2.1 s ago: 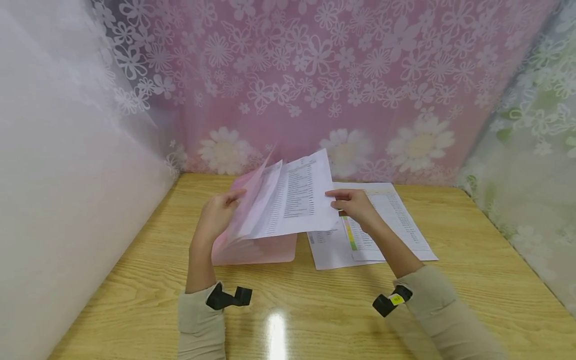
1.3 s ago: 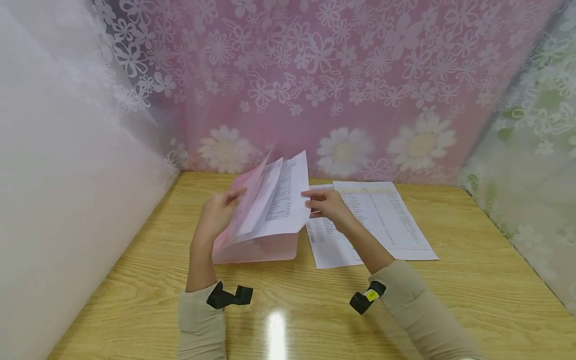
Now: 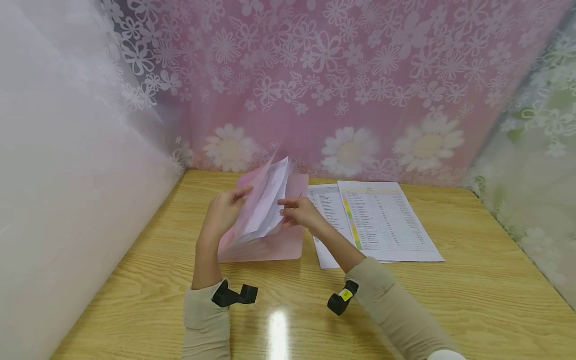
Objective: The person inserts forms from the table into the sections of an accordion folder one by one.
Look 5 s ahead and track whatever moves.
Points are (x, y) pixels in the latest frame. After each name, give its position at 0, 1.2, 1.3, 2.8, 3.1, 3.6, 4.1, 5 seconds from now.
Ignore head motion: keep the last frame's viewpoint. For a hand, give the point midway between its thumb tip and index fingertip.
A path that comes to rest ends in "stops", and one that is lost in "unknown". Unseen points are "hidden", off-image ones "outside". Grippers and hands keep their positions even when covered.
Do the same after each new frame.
right hand: (285, 207) (319, 200) (324, 200) (431, 234) (429, 238) (428, 240) (429, 241) (436, 245)

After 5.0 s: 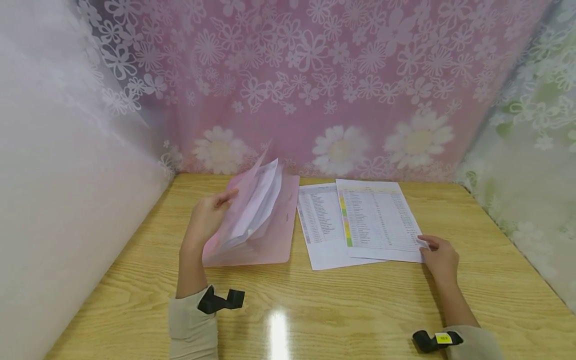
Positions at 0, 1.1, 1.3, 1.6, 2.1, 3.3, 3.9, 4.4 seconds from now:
form with yellow-green stripe: (379, 220) (376, 218) (377, 217) (377, 217) (378, 216) (357, 199) (336, 198) (326, 200)
right hand: (427, 242) (420, 237) (420, 233) (418, 227) (416, 228) (397, 211) (377, 211) (364, 216)

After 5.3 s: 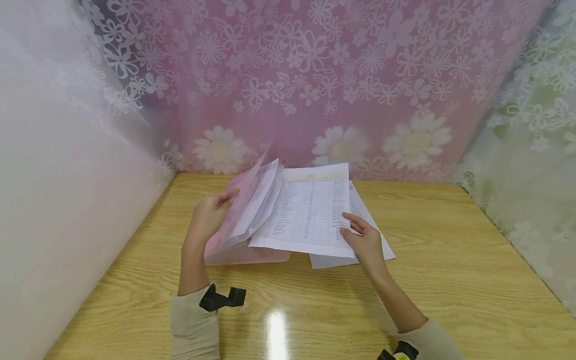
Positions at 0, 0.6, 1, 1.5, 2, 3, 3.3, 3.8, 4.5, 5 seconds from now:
form with yellow-green stripe: (307, 210) (301, 207) (296, 208) (290, 207) (282, 208) (274, 211) stops
right hand: (347, 221) (340, 212) (334, 212) (318, 211) (303, 211) (284, 216) (281, 215) (282, 215) (331, 204) (370, 219)

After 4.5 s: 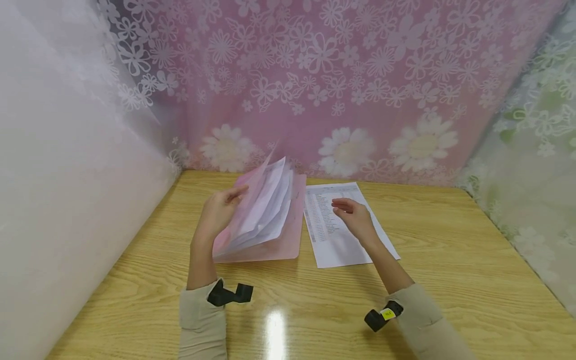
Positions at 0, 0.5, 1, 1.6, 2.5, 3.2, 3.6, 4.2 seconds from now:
white form with gray stripe: (348, 222) (348, 222) (348, 222) (348, 222) (347, 220) (344, 217) (345, 216) (351, 210)
right hand: (338, 204) (376, 220) (387, 229) (384, 234) (387, 235) (382, 234) (383, 233) (390, 227)

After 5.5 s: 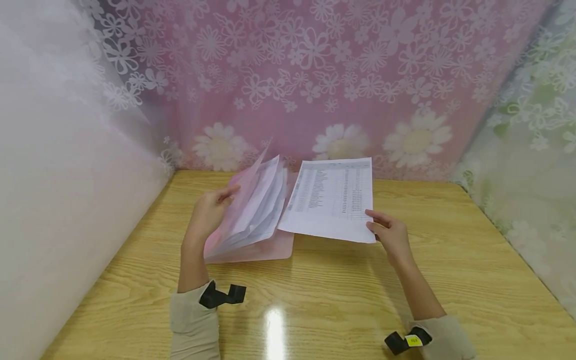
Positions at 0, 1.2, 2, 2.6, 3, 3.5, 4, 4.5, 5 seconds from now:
white form with gray stripe: (331, 198) (315, 206) (307, 208) (299, 208) (292, 208) (286, 210) (284, 211) (281, 213) (280, 214)
right hand: (373, 216) (356, 221) (347, 218) (334, 215) (320, 216) (305, 216) (300, 217) (294, 220) (290, 223)

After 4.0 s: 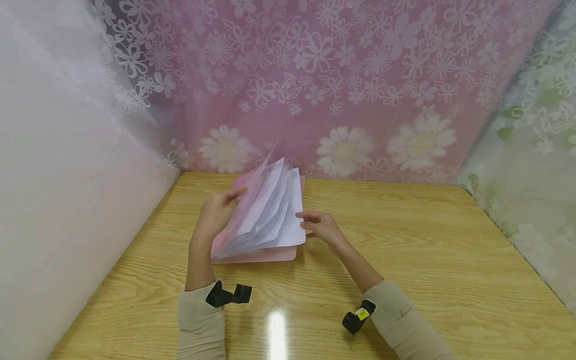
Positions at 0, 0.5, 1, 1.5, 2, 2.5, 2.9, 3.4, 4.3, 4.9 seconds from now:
pink accordion folder: (256, 218) (258, 218) (260, 217) (259, 218) (262, 218) (265, 215) (272, 216) stops
left hand: (249, 193) (253, 192) (255, 192) (254, 192) (255, 192) (260, 191) (274, 198) (300, 214) (320, 248) unknown
right hand: (304, 219) (298, 221) (294, 224) (290, 228) (292, 227) (313, 220) (320, 233) (324, 240) stops

